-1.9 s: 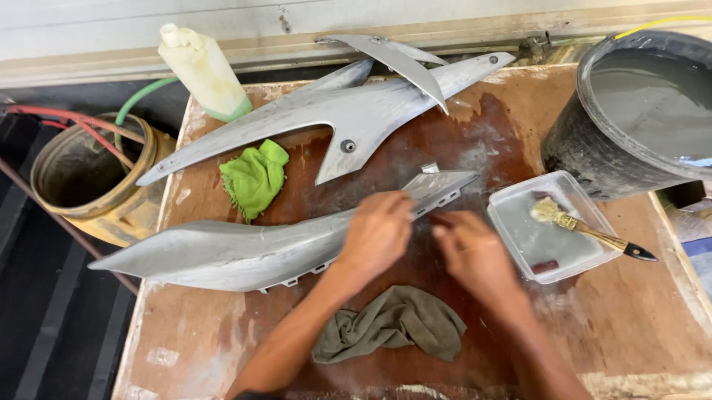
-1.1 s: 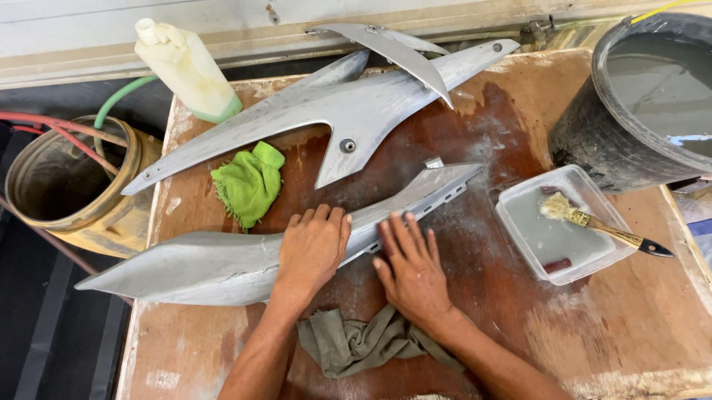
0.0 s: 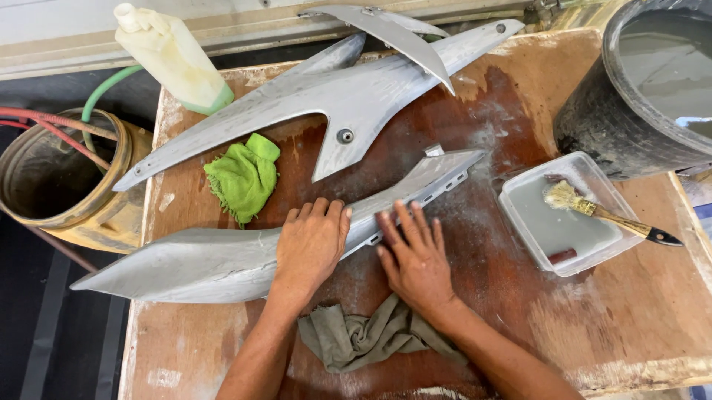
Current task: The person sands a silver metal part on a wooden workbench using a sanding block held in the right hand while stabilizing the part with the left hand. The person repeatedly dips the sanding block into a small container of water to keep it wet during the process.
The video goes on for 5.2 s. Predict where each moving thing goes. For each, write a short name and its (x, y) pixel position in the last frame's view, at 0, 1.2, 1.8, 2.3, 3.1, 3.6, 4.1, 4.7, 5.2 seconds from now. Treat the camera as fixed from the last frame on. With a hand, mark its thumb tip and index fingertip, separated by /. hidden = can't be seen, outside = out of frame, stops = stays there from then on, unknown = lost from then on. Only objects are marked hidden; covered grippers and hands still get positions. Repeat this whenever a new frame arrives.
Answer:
small reddish-brown sanding block: (385, 227) (396, 220) (378, 234) (386, 229) (392, 226) (406, 215) (414, 208) (415, 205) (394, 210)
left hand: (346, 213)/(338, 208) (347, 213)/(338, 206) (347, 213)/(338, 206) (347, 213)/(338, 206) (357, 224)/(338, 206) (358, 237)/(337, 205) stops
right hand: (381, 248)/(380, 213) (389, 248)/(391, 205) (376, 257)/(370, 221) (378, 253)/(380, 215) (384, 251)/(387, 210) (396, 239)/(403, 200) (399, 232)/(412, 193) (408, 221)/(410, 192) (389, 223)/(392, 223)

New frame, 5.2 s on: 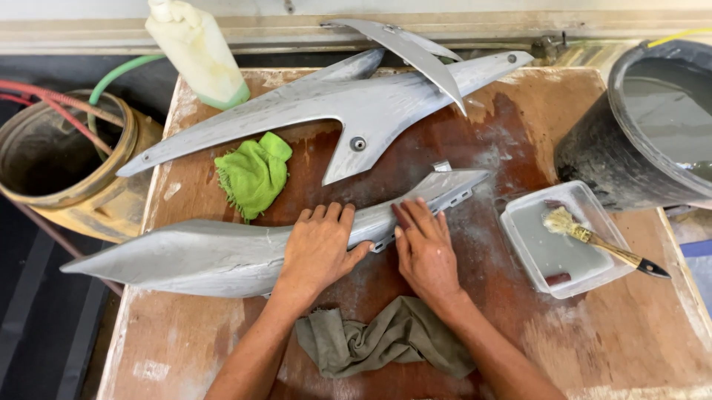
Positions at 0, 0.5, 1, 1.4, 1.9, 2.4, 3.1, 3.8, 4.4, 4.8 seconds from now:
small reddish-brown sanding block: (400, 217) (389, 227) (400, 213) (397, 217) (401, 225) (411, 221) (417, 230) (397, 241) (415, 233) (425, 225)
left hand: (364, 245)/(346, 208) (363, 248)/(345, 209) (361, 235)/(344, 208) (367, 248)/(346, 213) (373, 260)/(350, 221) stops
right hand: (395, 229)/(397, 229) (385, 240)/(383, 235) (397, 226)/(400, 229) (393, 228)/(393, 224) (398, 240)/(394, 215) (406, 237)/(404, 217) (413, 240)/(410, 225) (394, 255)/(388, 231) (410, 246)/(409, 222) (421, 237)/(419, 214)

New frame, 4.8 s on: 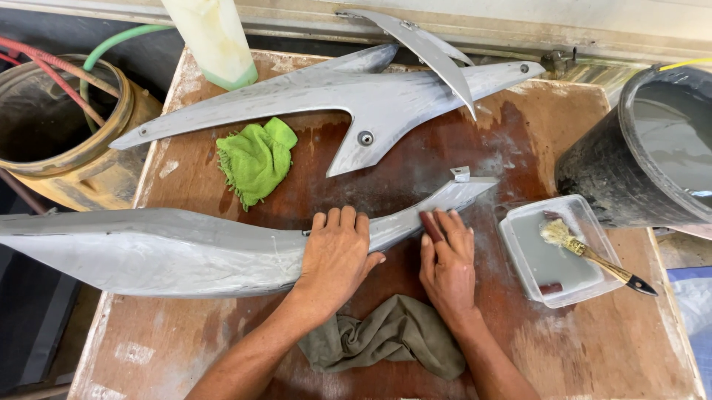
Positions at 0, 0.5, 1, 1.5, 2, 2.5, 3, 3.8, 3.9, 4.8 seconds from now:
small reddish-brown sanding block: (431, 227) (428, 231) (438, 224) (423, 217) (390, 226) (392, 226) (413, 215) (429, 214) (435, 210) (429, 217)
left hand: (376, 261)/(358, 221) (376, 261)/(358, 221) (377, 260)/(358, 220) (379, 262)/(360, 221) (375, 263)/(360, 214) (376, 261)/(358, 194) (379, 262)/(359, 192) (379, 263)/(362, 196) stops
right hand: (426, 238)/(426, 215) (419, 241)/(418, 227) (431, 235)/(433, 212) (419, 230)/(418, 205) (387, 240)/(381, 225) (391, 238)/(385, 224) (408, 225)/(408, 224) (424, 223)/(421, 216) (432, 219)/(428, 204) (425, 230)/(421, 204)

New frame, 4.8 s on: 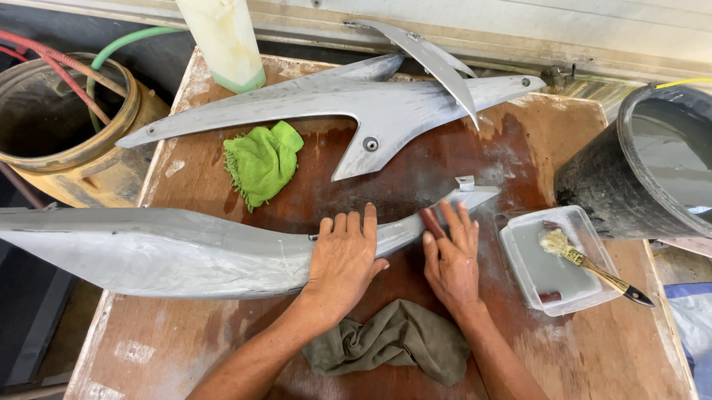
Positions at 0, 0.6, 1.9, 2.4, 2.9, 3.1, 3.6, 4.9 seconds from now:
small reddish-brown sanding block: (432, 223) (411, 238) (408, 241) (387, 250) (392, 242) (411, 231) (405, 230) (402, 233)
left hand: (381, 267)/(366, 203) (379, 264)/(367, 203) (372, 266)/(366, 205) (366, 259)/(363, 201) (371, 265)/(364, 200) stops
right hand: (427, 236)/(423, 211) (406, 251)/(404, 223) (402, 256)/(401, 229) (382, 263)/(376, 239) (387, 255)/(383, 230) (408, 243)/(405, 219) (402, 242)/(397, 220) (399, 246)/(396, 221)

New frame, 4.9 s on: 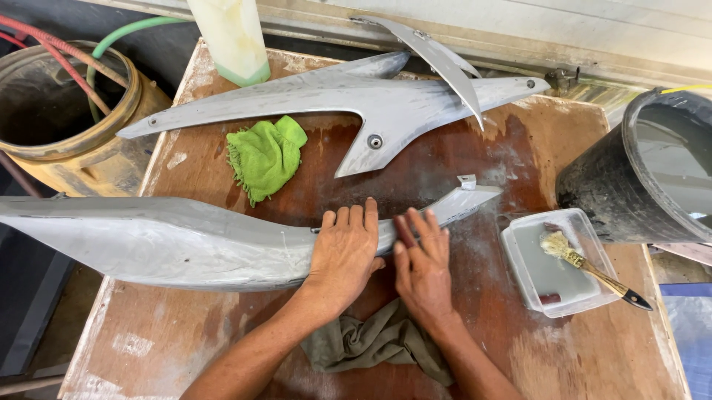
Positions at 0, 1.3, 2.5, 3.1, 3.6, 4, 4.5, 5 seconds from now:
small reddish-brown sanding block: (404, 231) (410, 237) (437, 228) (427, 234) (437, 230) (434, 232) (415, 240) (425, 236)
right hand: (401, 244)/(399, 219) (405, 252)/(403, 237) (431, 240)/(432, 217) (419, 246)/(418, 221) (429, 243)/(431, 222) (425, 243)/(424, 225) (411, 253)/(407, 230) (420, 247)/(418, 226)

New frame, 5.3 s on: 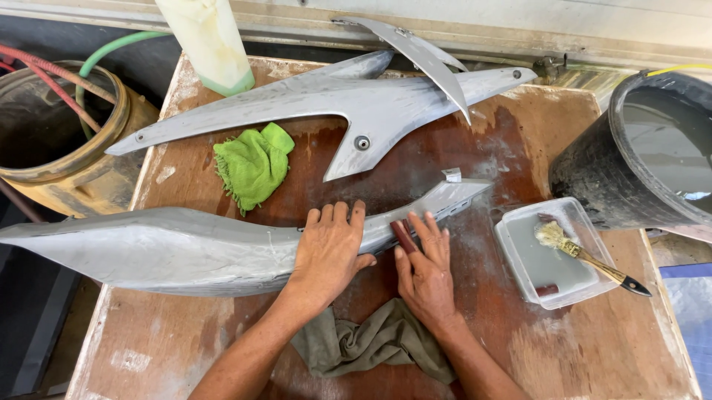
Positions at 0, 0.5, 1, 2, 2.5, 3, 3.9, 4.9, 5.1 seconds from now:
long curved silver panel with edge tabs: (271, 257) (271, 257) (272, 258) (270, 258) (271, 258) (274, 254) (306, 239) (327, 247) (332, 240)
small reddish-brown sanding block: (403, 237) (422, 228) (423, 228) (386, 238) (414, 224) (439, 209) (447, 206) (458, 201) (441, 207)
left hand: (367, 262)/(357, 203) (368, 263)/(357, 203) (369, 263)/(357, 217) (368, 263)/(355, 219) (371, 262)/(355, 219) (372, 260)/(354, 217) (408, 238)/(413, 199) (361, 270)/(358, 210) (379, 263)/(371, 204)
right hand: (399, 250)/(395, 224) (415, 240)/(415, 215) (415, 240)/(414, 221) (383, 252)/(376, 230) (412, 237)/(407, 228) (433, 220)/(430, 221) (446, 218)/(440, 204) (455, 214)/(453, 194) (438, 221)/(434, 202)

